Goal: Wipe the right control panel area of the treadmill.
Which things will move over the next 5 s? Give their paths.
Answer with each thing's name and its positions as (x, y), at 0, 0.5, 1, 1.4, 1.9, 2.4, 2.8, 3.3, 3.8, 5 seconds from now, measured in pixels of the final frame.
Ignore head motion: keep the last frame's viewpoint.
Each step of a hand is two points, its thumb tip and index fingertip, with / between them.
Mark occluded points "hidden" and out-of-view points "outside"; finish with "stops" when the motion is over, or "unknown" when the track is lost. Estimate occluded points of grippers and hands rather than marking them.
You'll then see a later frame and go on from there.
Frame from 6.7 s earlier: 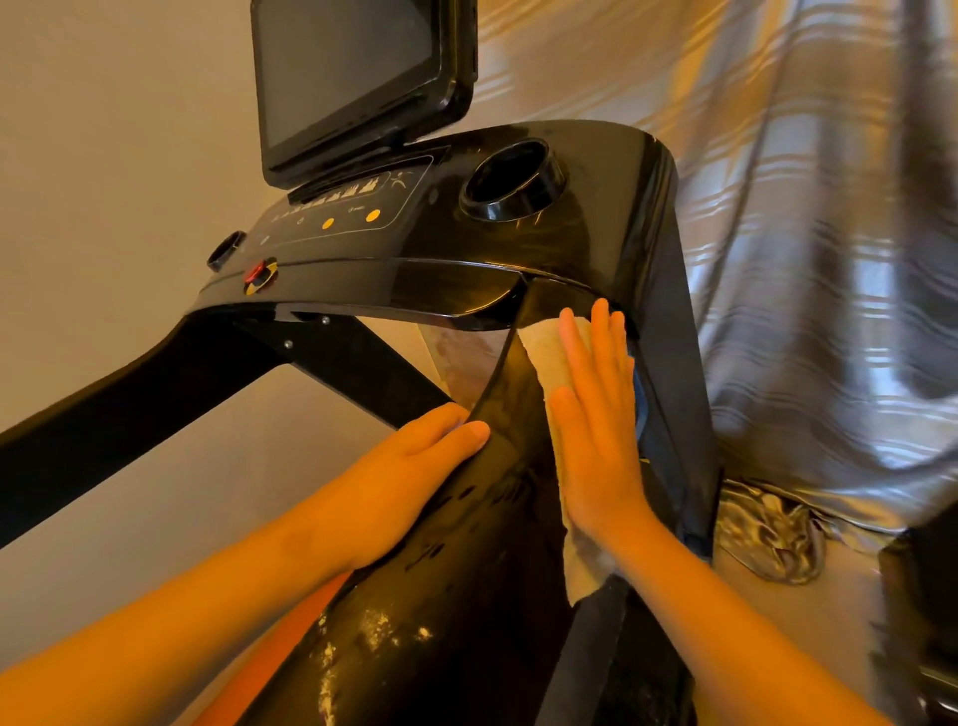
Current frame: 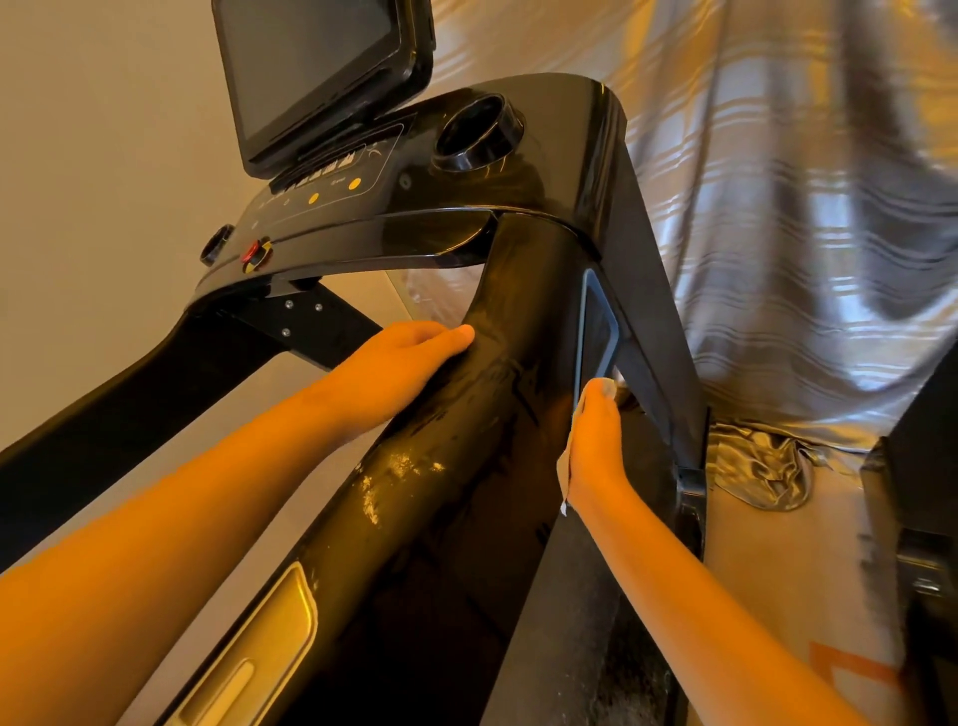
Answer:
white cleaning wipe: (569, 461) (548, 458) (513, 452) (524, 340) (533, 340) (462, 446) (435, 472) (449, 464) (365, 606) (406, 483)

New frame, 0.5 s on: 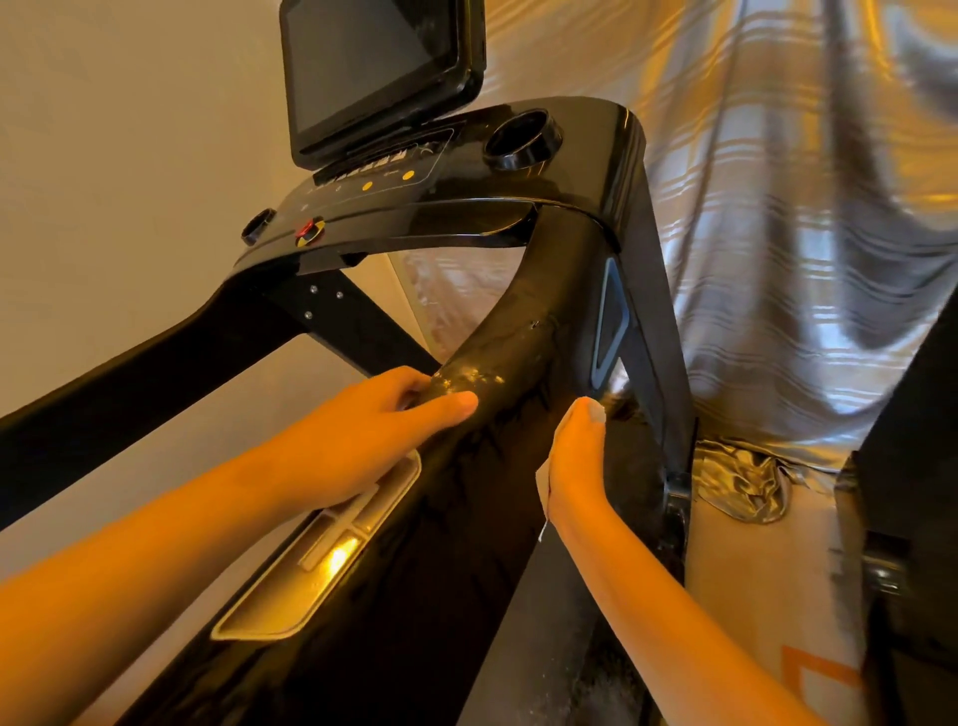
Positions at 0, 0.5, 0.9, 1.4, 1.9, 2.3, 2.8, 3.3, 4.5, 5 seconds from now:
white cleaning wipe: (571, 406) (555, 377) (557, 307) (558, 315) (512, 375) (497, 383) (497, 391) (458, 454) (464, 401) (511, 397)
left hand: (482, 402)/(462, 397) (484, 447)/(439, 404) (483, 449)/(440, 404) (483, 450)/(443, 403) (483, 446)/(438, 407) (421, 473)/(403, 421) (424, 506)/(386, 467) (423, 499)/(384, 462) (420, 494)/(390, 469) (423, 494)/(393, 471)

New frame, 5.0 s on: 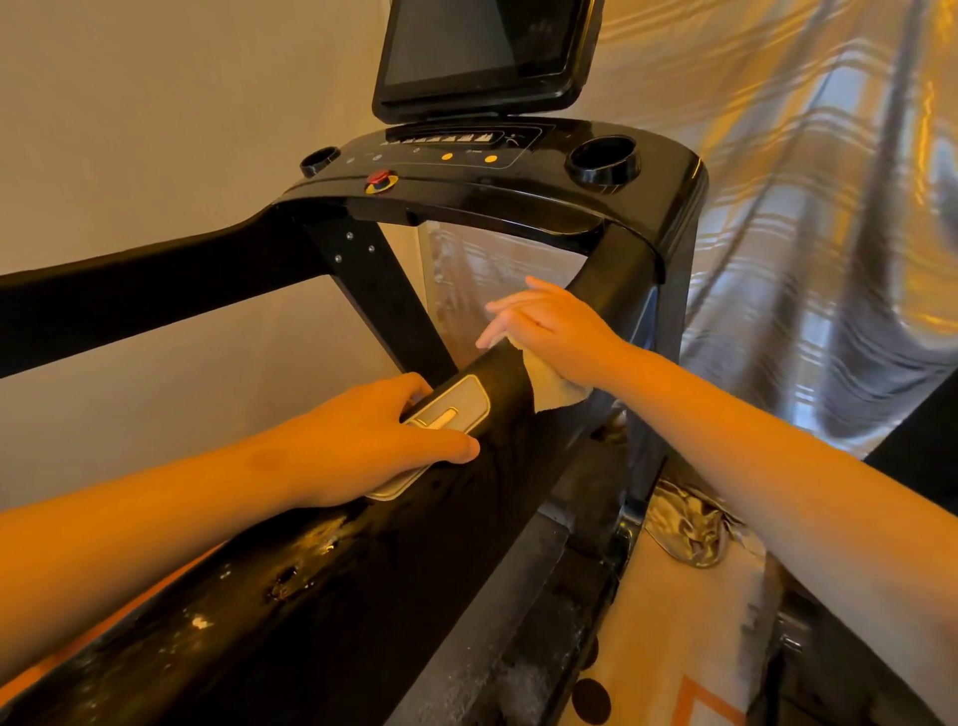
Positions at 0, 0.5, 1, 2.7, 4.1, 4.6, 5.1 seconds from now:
white cleaning wipe: (549, 380) (577, 332) (489, 399) (501, 395) hidden hidden (543, 423)
right hand: (515, 321)/(493, 333) (551, 294)/(529, 285) (483, 396)/(484, 348) (490, 351)/(474, 326) unknown

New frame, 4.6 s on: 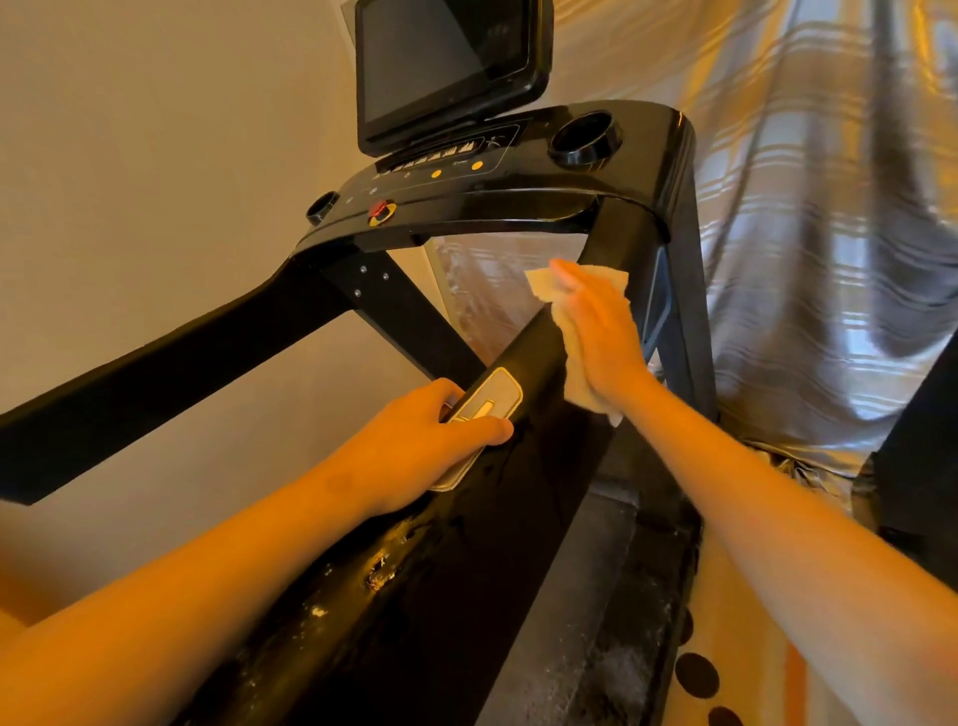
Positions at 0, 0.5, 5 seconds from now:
left hand: (511, 416)/(481, 404) (514, 411)/(488, 400) outside

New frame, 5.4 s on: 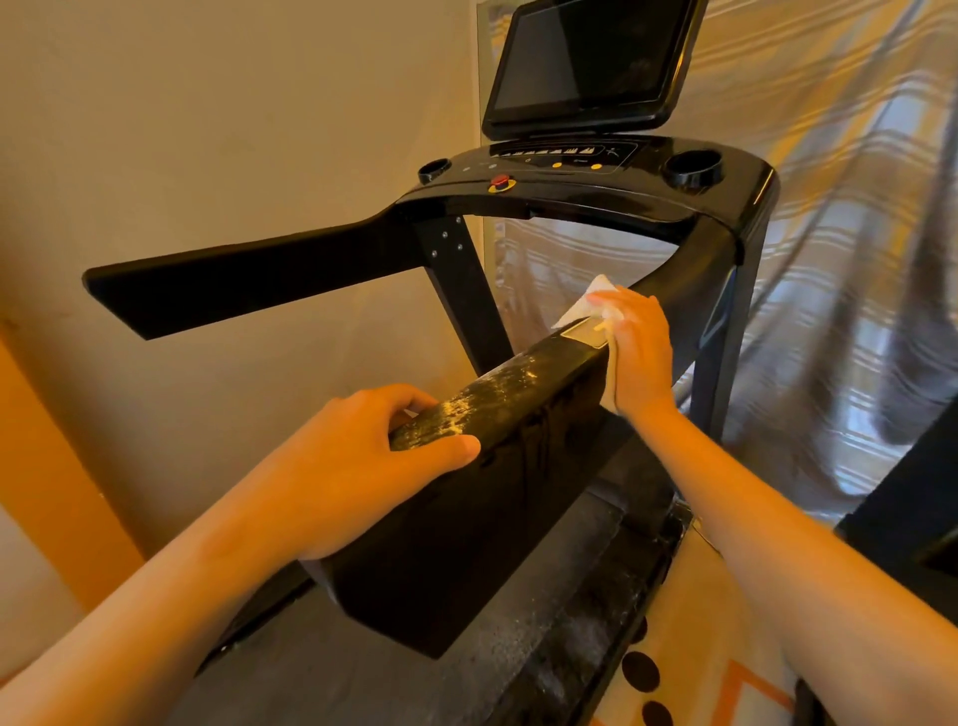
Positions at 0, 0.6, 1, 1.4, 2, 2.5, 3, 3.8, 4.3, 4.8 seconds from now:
white cleaning wipe: (602, 329) (545, 410) (506, 392) (527, 426) (570, 368) (575, 421) (579, 449) (545, 489) (448, 588) (482, 486)
left hand: (483, 438)/(466, 400) (486, 465)/(471, 398) (490, 471)/(461, 396) (485, 488)/(460, 404) (475, 483)/(450, 404) (472, 480)/(451, 411) (469, 481)/(448, 415) (440, 536)/(351, 463) (435, 536)/(344, 473) (407, 564)/(351, 474)
right hand: (615, 317)/(617, 308) (519, 354)/(507, 345) (518, 383)/(487, 362) (469, 357)/(471, 354) (580, 384)/(590, 347) (559, 424)/(587, 389) (560, 448)/(591, 444) (587, 472)/(585, 473) (491, 554)/(484, 550) (433, 510)/(505, 466)

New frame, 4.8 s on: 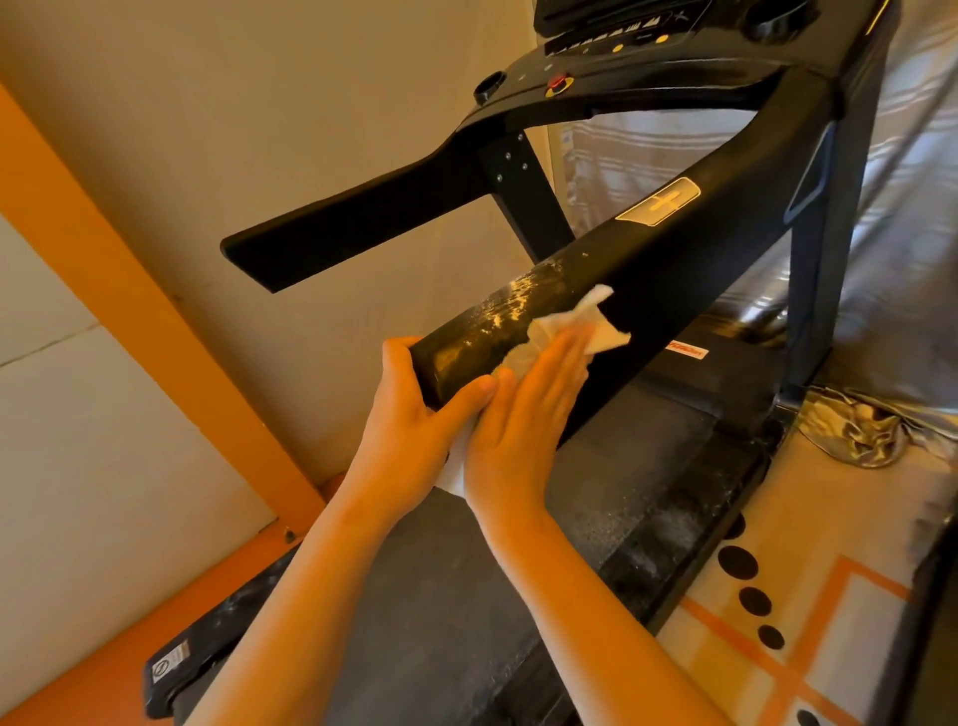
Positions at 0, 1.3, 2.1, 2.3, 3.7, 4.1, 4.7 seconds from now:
white cleaning wipe: (546, 344) (505, 378) (588, 318) (587, 291) (549, 272) (582, 282) (564, 302)
right hand: (509, 361)/(566, 331) (451, 304)/(432, 297) (555, 265)/(551, 259) (528, 251)/(533, 249) (541, 242)/(542, 274) (606, 276)/(578, 253) (540, 276)/(522, 266)

